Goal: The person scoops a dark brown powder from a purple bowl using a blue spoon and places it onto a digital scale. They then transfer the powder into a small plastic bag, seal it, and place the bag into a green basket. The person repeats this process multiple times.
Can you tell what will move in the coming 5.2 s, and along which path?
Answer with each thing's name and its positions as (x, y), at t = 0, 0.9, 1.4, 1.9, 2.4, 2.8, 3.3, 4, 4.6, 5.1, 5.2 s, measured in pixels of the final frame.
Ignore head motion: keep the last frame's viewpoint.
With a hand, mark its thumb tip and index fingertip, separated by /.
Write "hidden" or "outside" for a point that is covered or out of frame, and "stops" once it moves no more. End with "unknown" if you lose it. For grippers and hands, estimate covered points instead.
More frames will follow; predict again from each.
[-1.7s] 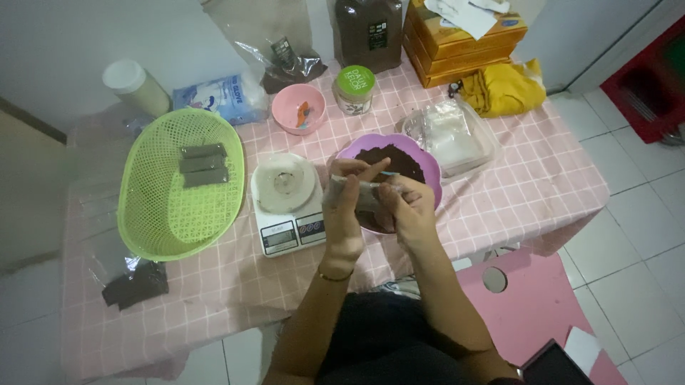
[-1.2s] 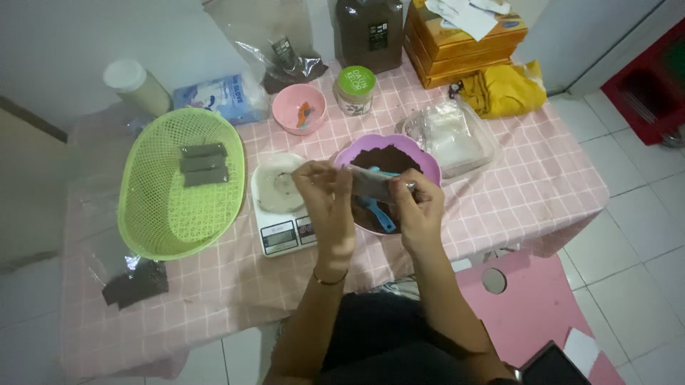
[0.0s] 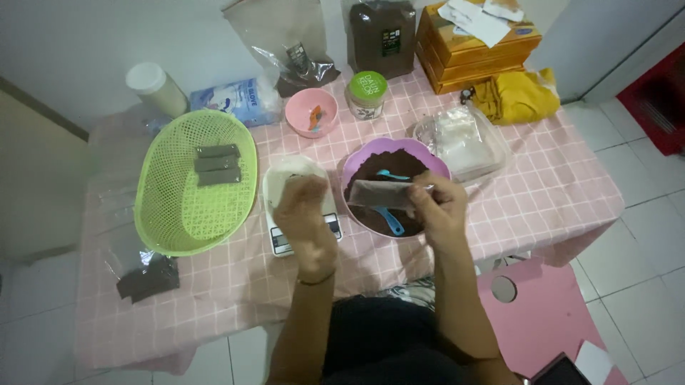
small plastic packet of brown powder: (385, 195) (321, 190) (211, 180) (211, 181) (211, 182) (221, 184) (219, 190) (221, 185) (205, 187) (195, 185) (195, 182)
small plastic packet of brown powder: (218, 176) (218, 176) (218, 176) (218, 176) (213, 173) (219, 172) (218, 179) (213, 175) (202, 177) (195, 176) (196, 174)
small plastic packet of brown powder: (216, 164) (216, 164) (216, 164) (216, 164) (206, 159) (210, 160) (213, 162) (201, 161) (189, 160) (185, 161) (182, 158)
left hand: (324, 227)/(325, 183) (297, 168)/(325, 144) (206, 182)/(207, 182) (215, 179)/(209, 184) (185, 180)/(178, 166) (195, 177)/(196, 173) (200, 185)/(201, 171) (216, 199)/(212, 204) (214, 185)/(206, 194) (192, 177)/(189, 185) (202, 178)/(198, 183)
right hand: (413, 182)/(411, 194) (335, 189)/(337, 192) (230, 183)/(233, 179) (226, 179)/(240, 179) (236, 177)/(241, 161) (229, 165)/(234, 154) (226, 178)/(227, 170) (217, 173)/(206, 168) (205, 184)/(200, 168) (195, 179)/(200, 172) (186, 187)/(192, 172)

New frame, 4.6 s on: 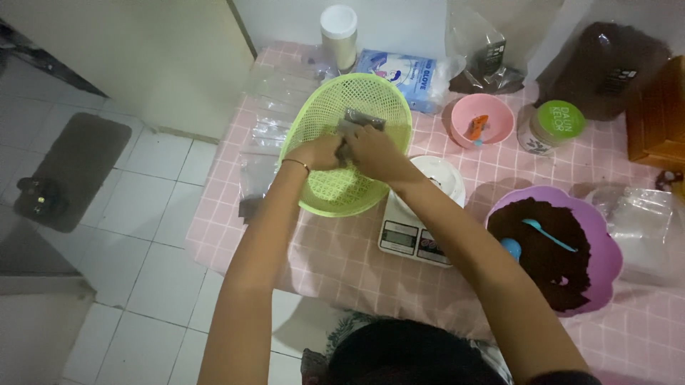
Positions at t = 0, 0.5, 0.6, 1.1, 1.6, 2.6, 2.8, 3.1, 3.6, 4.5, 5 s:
blue measuring scoop: (513, 251) (513, 251) (513, 251) (513, 251) (513, 251) (513, 251) (513, 251) (513, 251) (513, 251) (513, 251) (534, 275)
left hand: (353, 158)/(341, 163) (343, 145)/(338, 152) (355, 152)/(346, 153) (329, 140)/(346, 116) (336, 134)/(338, 121) (322, 139)/(335, 133) (328, 148)/(339, 136) (327, 151)/(336, 138) (335, 127)/(332, 127) (383, 138)/(376, 106) (540, 323)/(535, 292)
right hand: (350, 156)/(351, 138) (347, 150)/(353, 144) (339, 155)/(349, 142) (361, 139)/(365, 147) (353, 143)/(367, 142) (368, 152)/(374, 157) (362, 155)/(372, 157) (367, 156)/(373, 161) (379, 121)/(384, 127) (558, 197)/(559, 193) (564, 247)/(565, 236)

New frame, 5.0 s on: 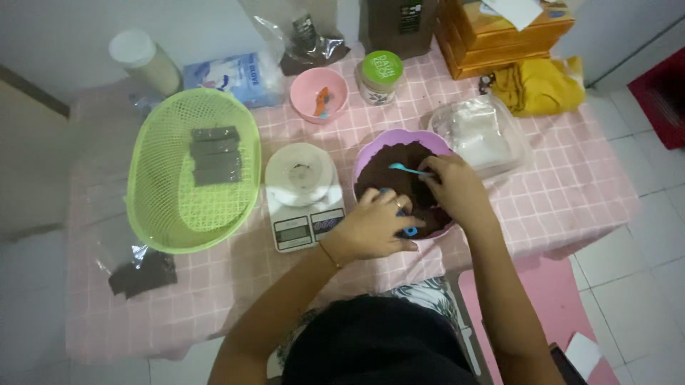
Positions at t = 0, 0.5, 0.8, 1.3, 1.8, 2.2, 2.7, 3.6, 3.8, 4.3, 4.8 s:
blue measuring scoop: (400, 215) (393, 211) (394, 216) (393, 221) (396, 230) (397, 212) (398, 187) (384, 193) (382, 193) (385, 193) (393, 177)
turquoise plastic spoon: (410, 170) (436, 161) (423, 176) (422, 175) (430, 173) (434, 170) (437, 171) (413, 185) (412, 186) (417, 183) (423, 177)
left hand: (422, 253)/(414, 227) (411, 247)/(399, 223) (401, 224)/(401, 217) (399, 212)/(408, 212) (398, 232)/(402, 239) (400, 213)/(400, 213) (406, 181)/(402, 180) (382, 165)/(384, 165) (389, 176)/(388, 168) (396, 183)/(396, 178) (394, 179)/(395, 171)
right hand: (422, 177)/(420, 168) (446, 165)/(447, 161) (432, 176)/(435, 168) (433, 178)/(433, 170) (437, 174)/(440, 170) (442, 172)/(445, 169) (446, 173)/(446, 170) (409, 187)/(410, 183) (410, 185)/(409, 183) (417, 181)/(415, 177) (426, 177)/(426, 170)

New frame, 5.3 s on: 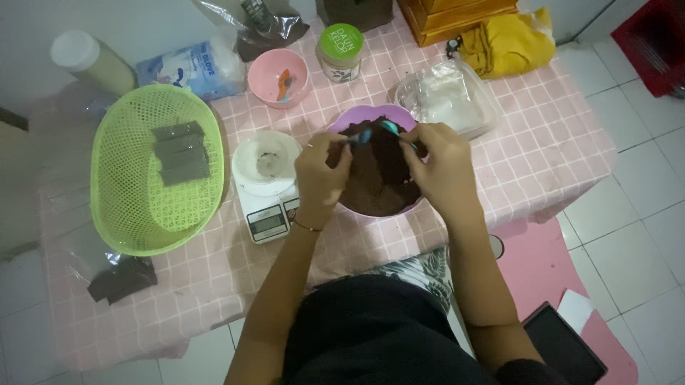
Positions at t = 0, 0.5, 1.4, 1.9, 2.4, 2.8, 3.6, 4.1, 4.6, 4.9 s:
blue measuring scoop: (359, 137) (365, 138) (351, 156) (350, 167) (351, 158) (348, 160) (362, 169) (351, 175) (350, 172) (351, 161)
turquoise plastic spoon: (400, 135) (397, 137) (388, 141) (374, 151) (395, 138) (400, 165) (380, 179) (377, 173) (395, 154) (362, 182)
left hand: (349, 145)/(345, 138) (363, 153)/(363, 144) (346, 175)/(352, 169) (344, 166)/(345, 170) (348, 175)/(351, 167) (345, 167)/(347, 170) (344, 182)/(340, 179) (336, 183)/(332, 191) (331, 187)/(327, 195) (324, 182)/(321, 193)
right hand: (403, 143)/(405, 140) (406, 144)/(407, 143) (392, 148)/(396, 146) (382, 157)/(383, 154) (407, 142)/(411, 142) (418, 165)/(421, 164) (403, 183)/(402, 178) (400, 189)/(395, 197) (417, 175)/(412, 179) (385, 199)/(384, 202)

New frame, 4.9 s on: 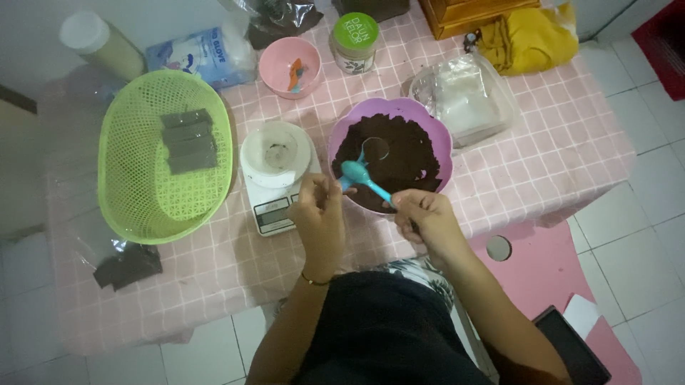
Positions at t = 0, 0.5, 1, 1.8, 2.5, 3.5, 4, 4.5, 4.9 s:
blue measuring scoop: (361, 163) (363, 168) (358, 168) (285, 159) (250, 153) (356, 166) stops
turquoise plastic spoon: (370, 184) (405, 157) (419, 154) (420, 165) (411, 168) (399, 166) (405, 153) (381, 176) (408, 163)
left hand: (332, 183)/(329, 194) (338, 186)/(335, 198) (334, 186)/(332, 194) (262, 183)/(264, 192) (232, 173)/(239, 189) (346, 168)/(348, 173) (339, 163)/(337, 167) (331, 171)/(327, 181) (321, 170)/(319, 183)
right hand: (393, 203)/(393, 206) (425, 179)/(422, 182) (437, 171)/(433, 173) (436, 175)/(443, 159) (428, 177)/(433, 166) (399, 183)/(393, 174) (416, 177)/(409, 166) (394, 211)/(390, 211) (414, 189)/(417, 198)

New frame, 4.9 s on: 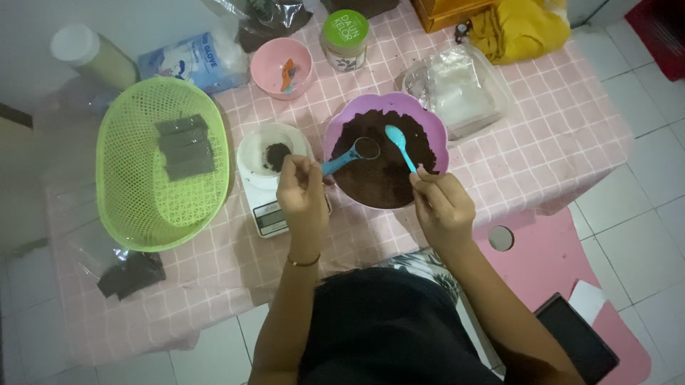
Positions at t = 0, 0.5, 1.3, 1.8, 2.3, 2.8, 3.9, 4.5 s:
blue measuring scoop: (349, 157) (349, 156) (339, 158) (328, 161) (273, 164) (260, 153) (352, 139) (352, 145)
turquoise plastic spoon: (404, 151) (392, 153) (391, 153) (375, 159) (358, 154) (338, 154) (395, 139) (396, 135)
left hand: (317, 163)/(315, 176) (313, 162)/(309, 176) (305, 167)/(300, 178) (294, 171)/(292, 184) (240, 182)/(244, 193) (262, 172)/(261, 184) (344, 140)/(341, 142) (331, 147)/(328, 156)
right hand: (411, 177)/(415, 186) (404, 177)/(407, 187) (405, 179)/(402, 188) (387, 183)/(390, 191) (372, 177)/(377, 188) (359, 180)/(361, 188) (399, 145)/(402, 146) (406, 159)/(407, 168)

